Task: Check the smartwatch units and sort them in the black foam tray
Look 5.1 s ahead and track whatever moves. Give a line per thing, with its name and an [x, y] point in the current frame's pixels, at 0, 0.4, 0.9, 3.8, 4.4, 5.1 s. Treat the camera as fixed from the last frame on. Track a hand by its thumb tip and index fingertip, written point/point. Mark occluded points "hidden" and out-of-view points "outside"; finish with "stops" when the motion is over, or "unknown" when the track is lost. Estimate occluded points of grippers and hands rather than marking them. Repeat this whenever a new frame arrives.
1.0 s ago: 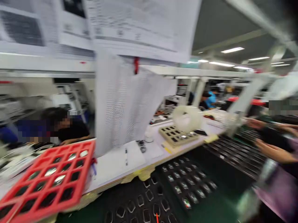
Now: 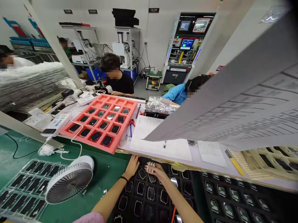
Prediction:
stack of smartwatch cases: hidden hidden hidden [184, 179] [177, 181] outside
left hand: [138, 161]/[142, 157] [151, 169]/[153, 162] [151, 167]/[153, 158] [182, 180]/[187, 179] [175, 183]/[180, 179] outside/[151, 216]
right hand: [148, 166]/[147, 164] [151, 160]/[148, 159] [161, 161]/[158, 158] unknown

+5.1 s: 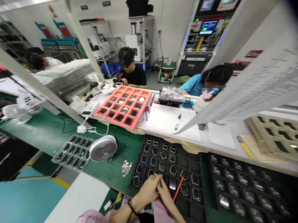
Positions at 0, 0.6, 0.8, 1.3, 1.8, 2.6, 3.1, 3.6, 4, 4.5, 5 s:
stack of smartwatch cases: [157, 181] [150, 181] [149, 178] [149, 176] [149, 186] [144, 211] [146, 205] [145, 194] [144, 190] [143, 190] [143, 186]
left hand: [157, 193]/[163, 177] [128, 166]/[129, 165] [131, 163]/[132, 165] [140, 177]/[143, 178] [140, 195]/[143, 195] [140, 221]/[138, 208] [124, 174]/[125, 172] [127, 173]/[129, 173] [138, 185]/[141, 178] [138, 183]/[142, 177] [131, 179]/[137, 175]
right hand: [155, 182]/[154, 175] [151, 174]/[147, 169] [151, 170]/[146, 166] [151, 168]/[145, 164] [149, 175]/[143, 179] [141, 201]/[137, 206] [146, 195]/[141, 189] [147, 187]/[145, 175] [147, 186]/[152, 169] [144, 187]/[153, 172] [144, 184]/[150, 170]

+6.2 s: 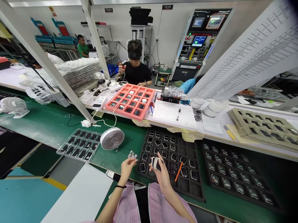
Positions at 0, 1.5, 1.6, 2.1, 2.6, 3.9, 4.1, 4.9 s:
stack of smartwatch cases: [156, 164] [158, 166] [158, 166] [159, 167] [159, 163] [161, 162] [160, 164] [157, 172]
left hand: [137, 160]/[137, 161] [157, 174]/[157, 162] [150, 168]/[151, 160] [131, 155]/[131, 157] [154, 160]/[155, 157] [159, 166]/[160, 157] [159, 171]/[158, 159] [160, 180]/[160, 163]
right hand: [159, 158]/[158, 151] [160, 162]/[161, 154] [160, 162]/[161, 154] [160, 161]/[161, 155] [162, 159]/[161, 151] [162, 160]/[163, 150] [162, 161]/[162, 152] [161, 168]/[156, 165]

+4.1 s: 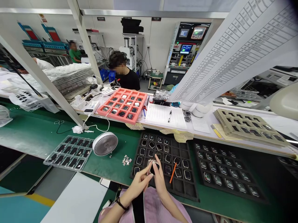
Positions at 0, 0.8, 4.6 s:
stack of smartwatch cases: [153, 167] [150, 175] [182, 165]
left hand: [152, 174]/[152, 162] [153, 183]/[153, 166] [188, 159]/[194, 159]
right hand: [155, 163]/[155, 155] [154, 171]/[149, 168] [174, 163]/[171, 163]

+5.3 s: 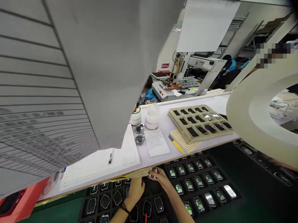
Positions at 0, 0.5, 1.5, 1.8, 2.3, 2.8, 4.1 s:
stack of smartwatch cases: [153, 173] [149, 182] [148, 188] hidden hidden hidden hidden
left hand: [144, 181]/[147, 172] [149, 186]/[149, 178] [154, 198]/[151, 183] [155, 190]/[152, 179] [133, 195]/[138, 187] [128, 198]/[134, 189] [103, 209]/[108, 197]
right hand: [150, 171]/[149, 169] [148, 177]/[143, 176] [150, 167]/[149, 168] [152, 165]/[149, 165] [150, 169]/[149, 171] [141, 175]/[139, 172] outside

